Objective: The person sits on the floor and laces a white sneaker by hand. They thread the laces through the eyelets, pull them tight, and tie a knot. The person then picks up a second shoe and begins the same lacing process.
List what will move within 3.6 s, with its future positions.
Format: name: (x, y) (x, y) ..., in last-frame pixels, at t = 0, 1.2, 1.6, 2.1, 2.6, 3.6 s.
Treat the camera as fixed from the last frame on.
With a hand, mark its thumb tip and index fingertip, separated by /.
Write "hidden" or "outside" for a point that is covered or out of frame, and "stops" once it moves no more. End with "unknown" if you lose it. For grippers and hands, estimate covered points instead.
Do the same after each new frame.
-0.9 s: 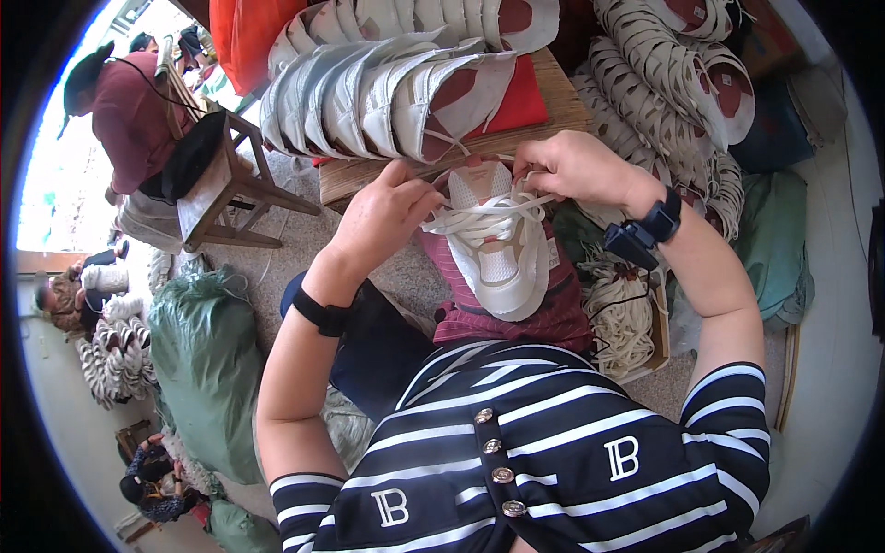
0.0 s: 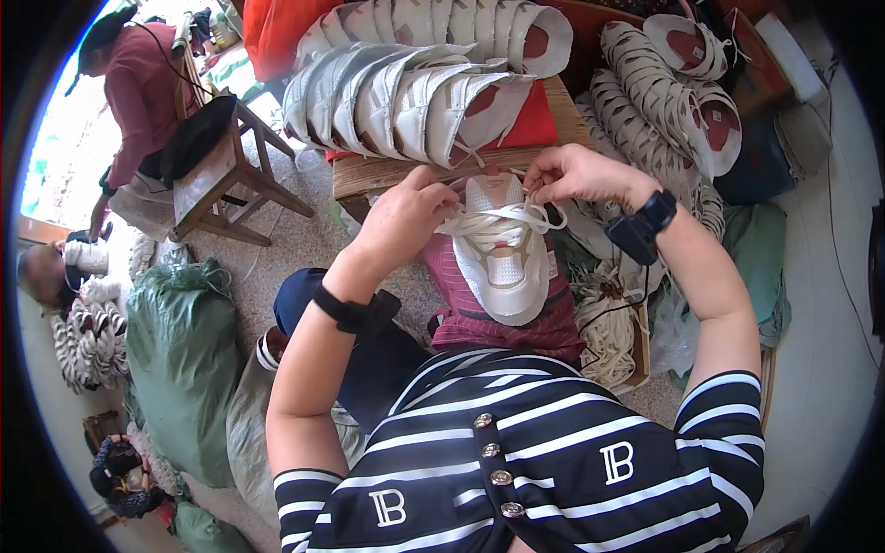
white sneaker upper: (502, 254) (502, 256) (494, 254) (513, 253) (512, 256) (532, 251)
white shoelace: (498, 221) (489, 222) (480, 218) (498, 220) (512, 219) (530, 212)
left hand: (445, 213)/(450, 201) (435, 213)/(441, 217) (452, 236)/(450, 237) (473, 233)/(472, 233) (472, 197)/(470, 183) (469, 179)/(487, 191)
right hand: (538, 201)/(534, 196) (526, 180)/(536, 166) (518, 182)/(519, 175) (529, 177)/(518, 171) (536, 174)/(519, 170) (556, 175)/(540, 173)

